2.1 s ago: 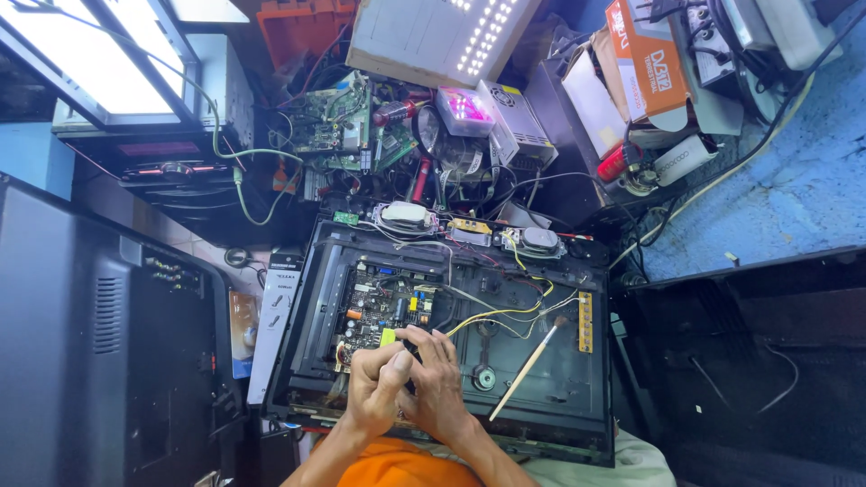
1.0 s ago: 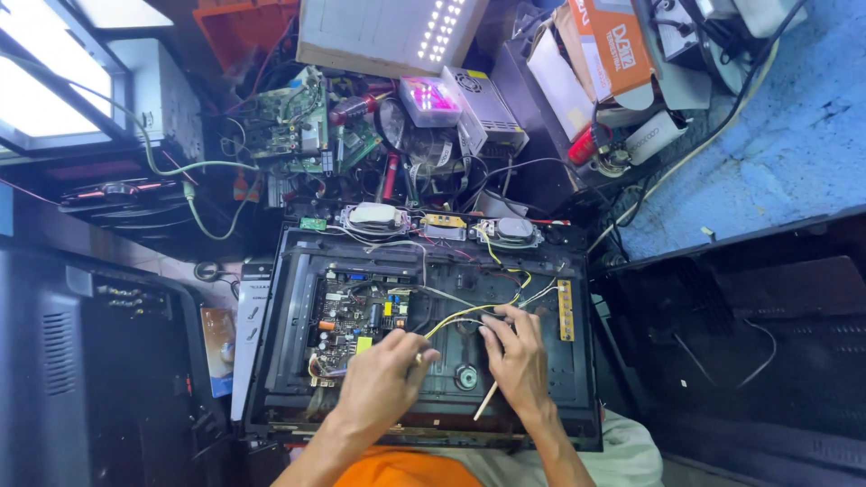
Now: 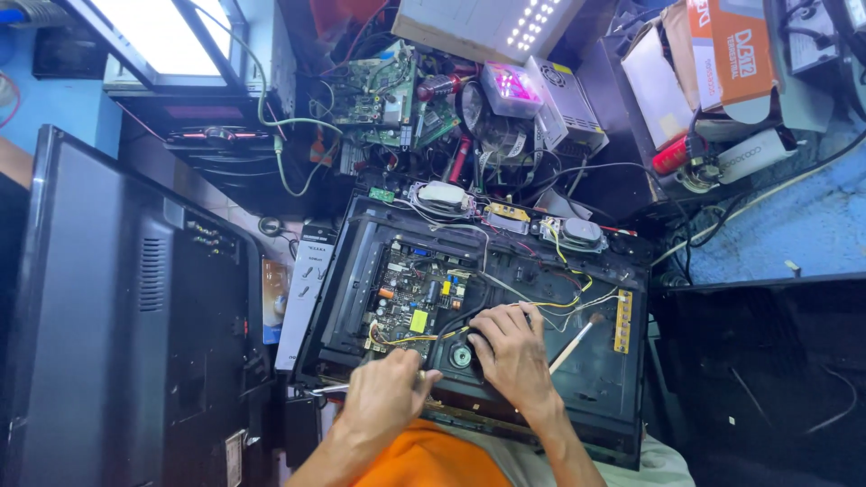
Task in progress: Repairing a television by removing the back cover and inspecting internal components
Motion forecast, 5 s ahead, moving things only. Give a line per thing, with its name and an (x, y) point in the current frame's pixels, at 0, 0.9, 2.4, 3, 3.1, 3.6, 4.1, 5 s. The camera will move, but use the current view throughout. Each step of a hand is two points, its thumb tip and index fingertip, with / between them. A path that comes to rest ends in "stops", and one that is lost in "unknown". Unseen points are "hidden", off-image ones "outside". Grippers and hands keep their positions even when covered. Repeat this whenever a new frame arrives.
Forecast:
small screwdriver with yellow cap: (368, 384) (345, 366) (358, 361) (378, 369) (383, 370) (379, 368) hidden hidden
yellow, red and white wire bundle: (474, 325) (472, 329) (476, 330) (491, 326) (495, 326) (512, 340) (525, 342) (545, 341)
left hand: (441, 373)/(410, 376) (396, 345)/(388, 331) (410, 351)/(403, 345) (421, 357)/(421, 342) (429, 356)/(427, 345) (442, 352)/(433, 326) (478, 338)/(474, 333) (492, 332)/(487, 310)
right hand: (471, 335)/(470, 327) (489, 332)/(467, 326) (459, 332)/(467, 333) (485, 324)/(493, 326) (492, 323)/(500, 325) (515, 338)/(525, 346) (510, 337)/(520, 343) (517, 325)/(518, 303)

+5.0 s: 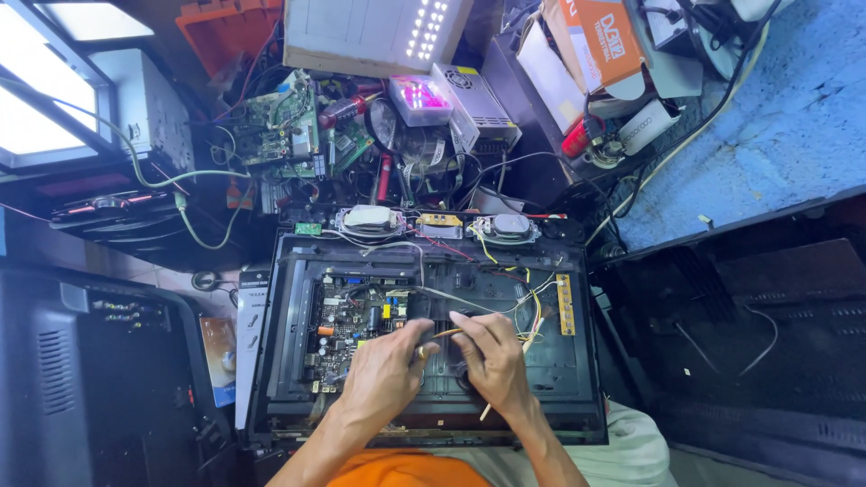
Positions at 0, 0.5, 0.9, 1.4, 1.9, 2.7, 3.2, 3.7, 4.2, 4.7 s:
small screwdriver with yellow cap: hidden (364, 353) (307, 361) (317, 362) (295, 353) (290, 356) stops
yellow, red and white wire bundle: (498, 341) (486, 367) (473, 385) stops
thin gray cable: (441, 294) (441, 294) (441, 294) (433, 291) (420, 288) (421, 289) (420, 290) (416, 294) (419, 291) (423, 294)
left hand: (436, 347)/(429, 326) (398, 336)/(398, 316) (375, 329)/(357, 297) (380, 332)/(364, 306) (334, 336)/(333, 307) (330, 317)/(327, 318) stops
right hand: (457, 336)/(454, 314) (480, 355)/(479, 336) (449, 326)/(443, 283) (424, 302)/(428, 292) (425, 296)/(421, 287) (427, 295)/(423, 288) (424, 296)/(421, 288) (423, 297)/(422, 289) (425, 292)/(421, 289) (436, 287)/(425, 285)

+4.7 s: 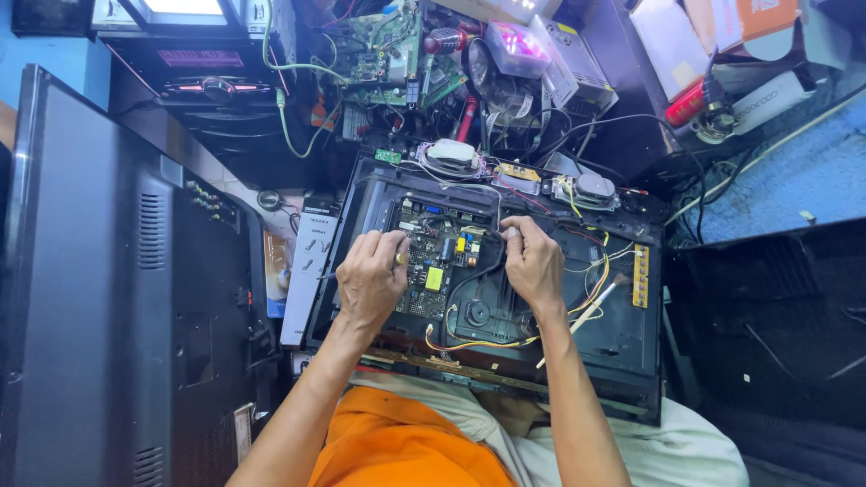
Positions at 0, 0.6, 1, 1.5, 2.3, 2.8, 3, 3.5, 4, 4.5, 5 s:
small screwdriver with yellow cap: (363, 268) (361, 286) (377, 369) (380, 369) (377, 238) (361, 258) (390, 209) (427, 173) (433, 182) (428, 181) (401, 169)
thin gray cable: (502, 233) (496, 239) (514, 244) (514, 244) (454, 214) (451, 217) (470, 219) (467, 207) (469, 209) (468, 219) (462, 218)
left hand: (405, 239)/(402, 240) (404, 254)/(402, 249) (441, 351)/(432, 337) (439, 349)/(436, 338) (392, 238)/(401, 207) (410, 236)/(411, 220) (412, 210)/(412, 185) (454, 180)/(442, 156) (463, 190)/(450, 160) (453, 186)/(430, 153) (421, 169)/(398, 147)
right hand: (515, 230)/(503, 226) (494, 243)/(500, 232) (484, 335)/(485, 320) (490, 328)/(487, 318) (460, 219)/(450, 213) (464, 214)/(447, 207) (485, 208)/(468, 207) (476, 210)/(457, 208) (470, 218)/(458, 213) (481, 207)/(464, 205) (471, 221)/(454, 211)

